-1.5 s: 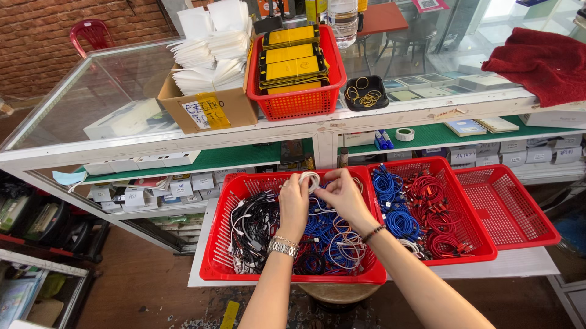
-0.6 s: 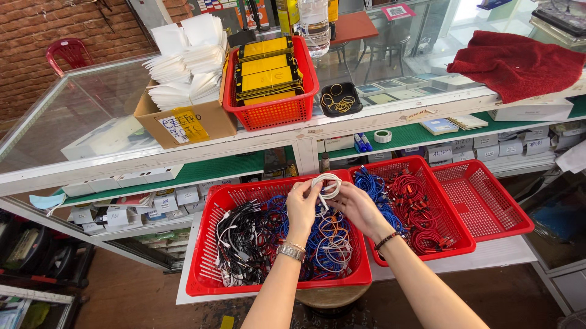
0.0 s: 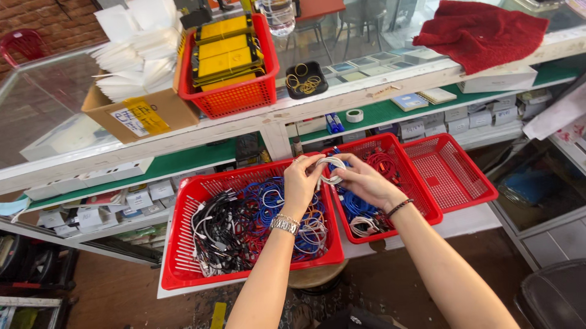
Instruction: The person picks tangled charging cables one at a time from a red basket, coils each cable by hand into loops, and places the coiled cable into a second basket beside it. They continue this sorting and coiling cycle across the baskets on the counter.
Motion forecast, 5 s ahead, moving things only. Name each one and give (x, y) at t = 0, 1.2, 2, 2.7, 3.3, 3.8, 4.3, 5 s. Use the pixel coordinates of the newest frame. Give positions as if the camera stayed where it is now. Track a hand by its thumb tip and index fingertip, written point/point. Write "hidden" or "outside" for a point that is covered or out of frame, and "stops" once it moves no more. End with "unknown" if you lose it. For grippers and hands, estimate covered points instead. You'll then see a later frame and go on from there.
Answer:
white charging cable: (331, 170) (364, 227) stops
blue charging cable: hidden hidden hidden (252, 160) (277, 149) (265, 165) (238, 163) (256, 185)
left hand: (324, 165)/(321, 157) (293, 193)/(291, 197) (275, 209)/(270, 209) (229, 143)/(241, 142) (260, 202)/(261, 196) (240, 158)/(250, 164) (226, 155)/(253, 167) (272, 220)/(272, 220)
right hand: (339, 169)/(331, 159) (349, 193)/(348, 184) (313, 207)/(310, 201) (268, 194)/(265, 178) (311, 121)/(301, 130) (292, 157)/(288, 169) (281, 174)/(272, 157) (248, 151)/(249, 163)

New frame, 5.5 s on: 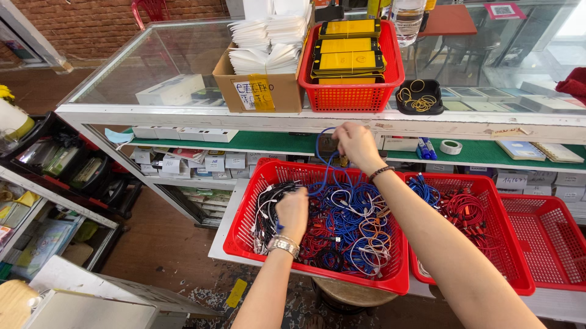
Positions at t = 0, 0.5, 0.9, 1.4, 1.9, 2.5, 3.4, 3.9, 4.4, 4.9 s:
blue charging cable: (322, 166) (322, 197) (345, 153) (334, 157) (312, 203) (292, 173) (314, 171) (315, 159) (323, 173) (320, 164)
left hand: (306, 195)/(303, 196) (319, 185)/(326, 190) (275, 189)/(276, 190) (280, 169)/(274, 173) (305, 169)/(312, 180) (297, 160)/(301, 159) (306, 181)/(296, 176) (289, 148)/(291, 161) (322, 170)/(314, 164) (298, 165)/(289, 165)
right hand: (342, 132)/(337, 139) (336, 169)/(333, 177) (408, 132)/(399, 140) (406, 177)/(416, 167) (331, 172)/(335, 172) (312, 209)/(308, 212) (377, 180)/(379, 175) (393, 169)/(389, 172) (395, 214)/(378, 208) (417, 191)/(407, 189)

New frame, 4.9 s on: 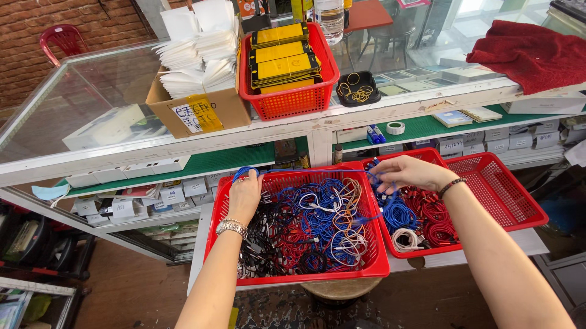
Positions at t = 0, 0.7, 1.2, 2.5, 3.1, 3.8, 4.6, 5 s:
blue charging cable: (284, 171) (292, 162) (277, 190) (281, 180) (301, 165) (315, 165) (393, 176) (394, 208)
left hand: (263, 176)/(254, 179) (251, 192)/(254, 205) (280, 186)/(282, 202) (278, 161)/(287, 161) (293, 164)/(304, 168) (304, 160)/(315, 168) (377, 196)/(373, 195) (369, 226)/(368, 219)
right hand: (380, 176)/(370, 176) (354, 182)/(350, 186) (294, 197)/(297, 198) (309, 211)/(306, 211) (317, 199)/(313, 199) (315, 196)/(308, 200) (386, 190)/(377, 191) (372, 217)/(368, 208)

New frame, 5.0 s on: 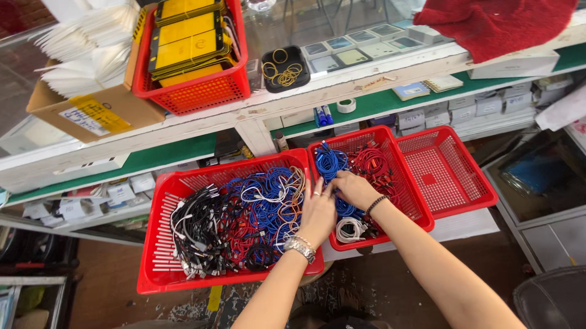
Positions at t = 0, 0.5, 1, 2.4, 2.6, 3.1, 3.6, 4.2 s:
blue charging cable: hidden hidden (286, 198) (278, 165) (255, 157) (248, 153) (257, 160) (252, 164)
left hand: (330, 207)/(330, 200) (294, 183)/(294, 179) (270, 184)/(268, 170) (276, 168)/(283, 165) (216, 155)/(226, 164) (232, 155)/(238, 157) (252, 213)/(247, 216) (243, 171)/(246, 173)
right hand: (337, 196)/(333, 187) (344, 194)/(340, 180) (293, 211)/(297, 205) (281, 163)/(281, 159) (305, 164)/(309, 171) (248, 173)/(248, 172) (263, 134)/(268, 136) (261, 161)/(267, 149)

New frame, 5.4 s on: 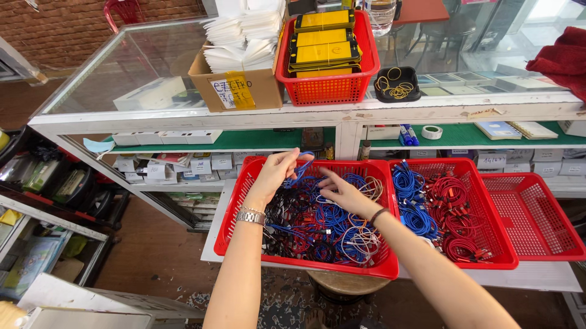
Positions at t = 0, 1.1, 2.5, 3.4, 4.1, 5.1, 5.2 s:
blue charging cable: (299, 171) (308, 181) (317, 179) (307, 140) (307, 168) (310, 157) (297, 152)
left hand: (298, 151)/(312, 158) (302, 168)/(305, 170) (310, 181)/(308, 169) (262, 157)/(262, 161) (302, 191)/(301, 195) (288, 175)/(299, 189) (276, 160)/(288, 168)
right hand: (321, 192)/(318, 169) (337, 204)/(346, 214) (330, 171)/(326, 183) (370, 136)/(368, 142) (336, 129)/(333, 137) (350, 128)/(347, 131) (344, 140)/(341, 142)

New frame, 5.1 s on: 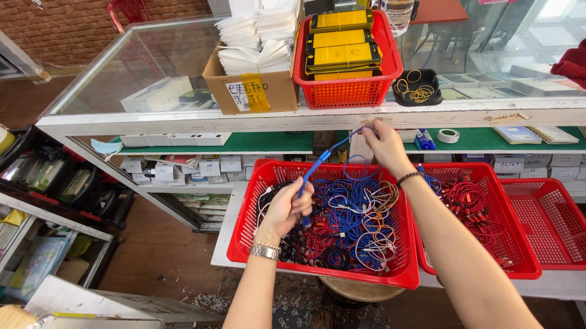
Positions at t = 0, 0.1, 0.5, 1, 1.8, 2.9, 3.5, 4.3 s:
blue charging cable: (322, 160) (309, 155) (301, 169) (300, 158) (313, 144) (311, 149) (331, 191) (337, 186)
left hand: (301, 178)/(312, 193) (288, 164)/(301, 171) (306, 167)/(307, 178) (300, 130)/(309, 134) (304, 120)/(312, 118) (287, 137)/(293, 131) (337, 207)/(321, 207) (338, 189)/(335, 200)
right hand: (363, 131)/(360, 134) (356, 143)/(353, 144) (338, 180)/(336, 182) (335, 197)/(330, 207) (332, 207)/(320, 208) (368, 184)/(354, 185) (417, 152)/(413, 144) (399, 176)/(390, 183)

